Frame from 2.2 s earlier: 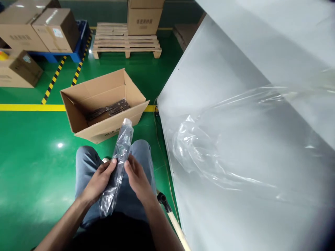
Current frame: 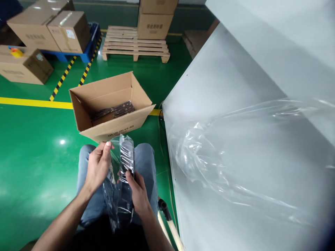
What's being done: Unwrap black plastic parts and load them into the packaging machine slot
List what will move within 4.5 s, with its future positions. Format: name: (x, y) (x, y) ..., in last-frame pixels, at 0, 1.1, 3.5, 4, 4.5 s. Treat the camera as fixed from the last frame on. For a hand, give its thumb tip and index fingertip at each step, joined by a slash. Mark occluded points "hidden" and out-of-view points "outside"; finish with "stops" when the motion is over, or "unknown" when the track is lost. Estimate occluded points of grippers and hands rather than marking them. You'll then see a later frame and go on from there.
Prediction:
black plastic part in clear wrap: (125, 183) (143, 170) (141, 170) (136, 171) (131, 169)
left hand: (111, 141)/(113, 149) (118, 164)/(117, 173) (106, 161)/(101, 155) (122, 181)/(124, 181) (123, 180)/(123, 184)
right hand: (128, 168)/(119, 174) (152, 156)/(138, 153) unknown

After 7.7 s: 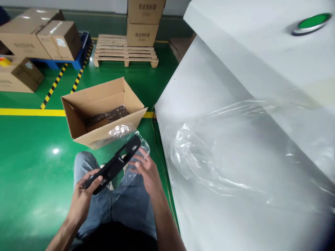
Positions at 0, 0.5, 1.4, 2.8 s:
black plastic part in clear wrap: (113, 165) (111, 162) (110, 156) (105, 107)
left hand: (100, 174)/(100, 170) (99, 170)/(99, 171) (102, 167)/(99, 163) (102, 107)/(101, 109)
right hand: (135, 159)/(138, 147) (146, 150)/(141, 150) (112, 174)/(106, 169) unknown

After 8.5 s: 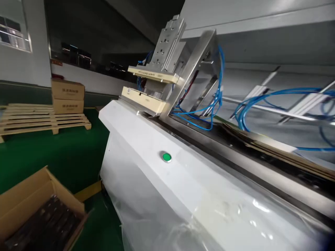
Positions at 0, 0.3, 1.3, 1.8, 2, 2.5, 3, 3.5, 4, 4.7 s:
black plastic part: hidden (138, 103) (135, 99) (134, 98) (119, 112) (153, 180) (183, 157) (256, 206) (259, 218) (260, 205)

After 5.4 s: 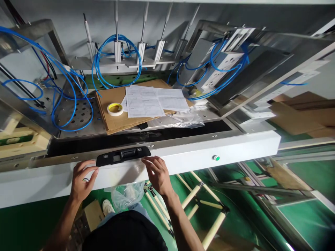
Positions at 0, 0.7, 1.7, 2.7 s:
black plastic part: (124, 156) (124, 156) (125, 163) (122, 155)
clear plastic film sheet: (120, 169) (123, 155) (123, 150) (125, 154)
left hand: (96, 169)/(98, 169) (93, 158)/(92, 157) (109, 168)/(116, 158) (113, 162)/(114, 149)
right hand: (147, 163)/(140, 157) (151, 149)/(149, 144) (117, 172)/(115, 154) (117, 153)/(121, 150)

